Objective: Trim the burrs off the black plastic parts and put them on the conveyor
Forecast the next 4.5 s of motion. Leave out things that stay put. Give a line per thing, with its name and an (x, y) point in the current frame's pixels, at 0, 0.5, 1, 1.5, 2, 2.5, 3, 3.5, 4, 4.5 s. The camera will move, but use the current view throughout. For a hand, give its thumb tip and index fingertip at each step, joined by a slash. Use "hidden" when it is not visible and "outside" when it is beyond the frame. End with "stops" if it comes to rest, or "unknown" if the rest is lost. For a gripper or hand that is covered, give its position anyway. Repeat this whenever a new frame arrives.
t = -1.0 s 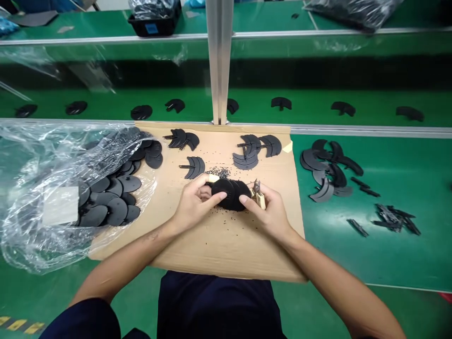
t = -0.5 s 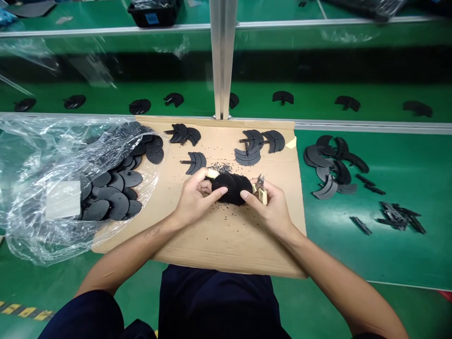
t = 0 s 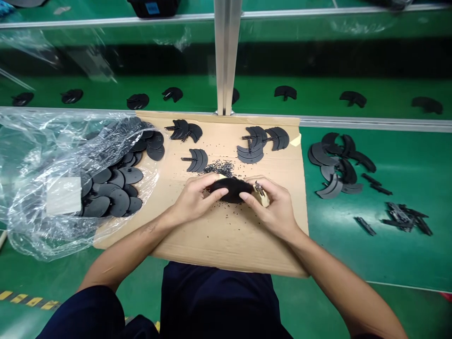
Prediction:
small cutters with pale yellow handles: (261, 195) (259, 207) (251, 208) (252, 208) (254, 208) (250, 195) (245, 200) (251, 201) (266, 193) (245, 199)
black oval plastic disc: (225, 189) (228, 199) (226, 203) (227, 205) (227, 204) (223, 197) (225, 201) (223, 195) (225, 199) (230, 205)
black curved plastic part with stem: (239, 189) (237, 200) (234, 203) (236, 204) (235, 204) (229, 196) (230, 201) (230, 195) (229, 198) (234, 205)
left hand: (230, 189)/(228, 188) (234, 202)/(239, 187) (231, 203)/(240, 190) (232, 204)/(240, 189) (234, 205)/(241, 191) (231, 200)/(234, 190) (233, 206)/(236, 195) (226, 195)/(229, 185) (216, 193)/(230, 189) (225, 200)/(239, 195)
right hand: (241, 190)/(243, 188) (242, 201)/(238, 198) (241, 201)/(232, 197) (241, 203)/(233, 199) (240, 202)/(232, 197) (244, 191)/(238, 188) (243, 195)/(236, 194) (240, 197)/(236, 193) (251, 187)/(246, 187) (246, 190)/(240, 190)

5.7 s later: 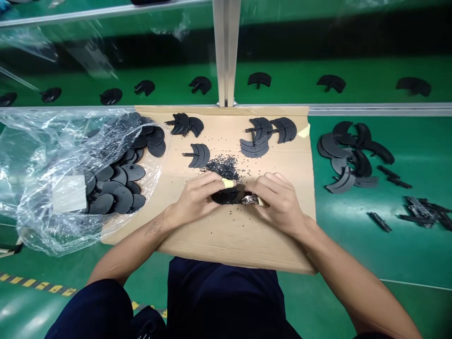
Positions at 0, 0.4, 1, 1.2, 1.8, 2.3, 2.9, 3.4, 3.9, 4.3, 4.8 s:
small cutters with pale yellow handles: (252, 200) (259, 200) (255, 198) (263, 197) (268, 192) (264, 192) (253, 206) (261, 197) (279, 182) (277, 180) (273, 186)
black oval plastic disc: (228, 196) (229, 191) (150, 64) (159, 71) (149, 86) stops
black curved plastic part with stem: (234, 195) (239, 190) (152, 62) (160, 69) (149, 86) stops
black curved plastic part with stem: (145, 88) (145, 88) (147, 83) (148, 82) (149, 80) (164, 70) (227, 199) (234, 187) (258, 184) (261, 181) (260, 187)
black oval plastic disc: hidden hidden hidden hidden hidden hidden hidden (161, 147) (228, 172) (231, 174) (235, 181)
left hand: (231, 197)/(236, 184) (224, 184)/(228, 184) (161, 82)/(165, 83) (161, 83)/(163, 87) (147, 84)/(142, 85) (163, 76)/(161, 78) (201, 171)/(207, 172) (159, 144)/(154, 154) (230, 184)/(231, 172) (227, 179)/(232, 165) (232, 181)/(239, 156)
right hand: (251, 189)/(244, 191) (259, 187)/(246, 188) (250, 193)/(241, 184) (261, 189)/(245, 179) (268, 182)/(249, 172) (267, 182)/(246, 175) (256, 190)/(240, 195) (251, 190)/(244, 189) (254, 180)/(253, 178) (252, 179)/(249, 171) (248, 187)/(247, 182)

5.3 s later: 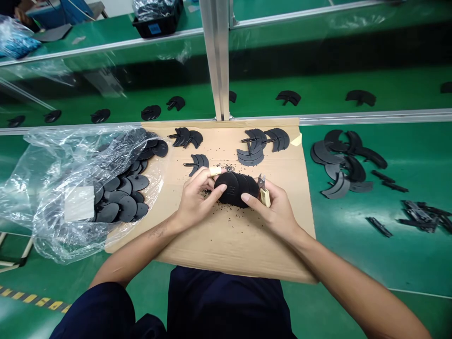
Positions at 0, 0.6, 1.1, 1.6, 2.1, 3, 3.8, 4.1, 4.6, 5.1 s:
small cutters with pale yellow handles: (263, 191) (261, 195) (260, 198) (251, 207) (255, 206) (258, 210) (254, 210) stops
black curved plastic part with stem: (246, 190) (243, 193) (240, 193) (237, 199) (235, 198) (234, 205) stops
black oval plastic disc: (227, 187) (227, 191) (226, 192) (231, 199) (229, 198) (226, 205) stops
left hand: (225, 184)/(226, 170) (229, 187)/(224, 193) (229, 189)/(214, 199) (233, 202)/(235, 198) (236, 205)/(237, 194) (235, 209)/(242, 192) (232, 209)/(239, 195) stops
right hand: (240, 192)/(241, 186) (237, 196)/(241, 193) (238, 195)/(243, 198) (236, 205)/(232, 193) (243, 199)/(238, 200) (243, 205)/(234, 202) stops

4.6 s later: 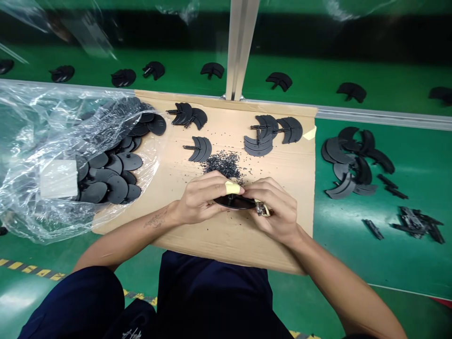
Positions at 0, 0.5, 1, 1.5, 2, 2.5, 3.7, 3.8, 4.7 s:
small cutters with pale yellow handles: (262, 209) (262, 209) (262, 209) (261, 208) (260, 209) (261, 205) (266, 193) (267, 194) (262, 197)
black curved plastic part with stem: (239, 202) (239, 201) (239, 201) (239, 201) (240, 200) (238, 198) (231, 188) (231, 189) (237, 190)
black oval plastic disc: (232, 202) (232, 201) (233, 201) (234, 200) (234, 199) (232, 198) (226, 188) (226, 189) (231, 189)
left hand: (239, 203)/(246, 190) (238, 202)/(246, 190) (238, 201)/(248, 188) (238, 203)/(249, 187) (239, 206)/(249, 188) (239, 201)/(248, 186) (234, 195)/(237, 181) (235, 195)/(238, 181) (239, 193)/(245, 179)
right hand: (245, 199)/(241, 197) (245, 199)/(240, 197) (246, 199)/(240, 197) (245, 200)/(240, 196) (245, 200)/(239, 197) (245, 198)/(239, 194) (251, 187)/(246, 185) (252, 186)/(246, 185) (250, 190)/(241, 188)

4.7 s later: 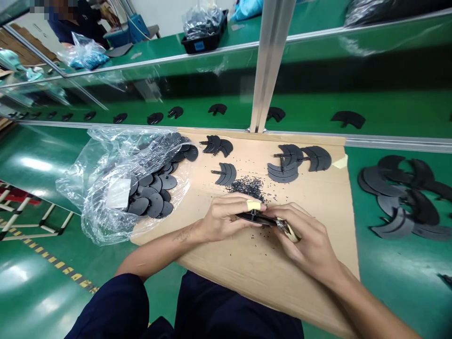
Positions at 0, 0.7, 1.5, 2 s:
small cutters with pale yellow handles: (287, 229) (283, 231) (285, 239) (285, 238)
left hand: (263, 222)/(269, 208) (262, 224)/(263, 211) (263, 229)/(264, 217) (262, 229)/(269, 211)
right hand: (274, 220)/(265, 217) (269, 224)/(262, 220) (269, 229)/(263, 226) (270, 229)/(262, 226)

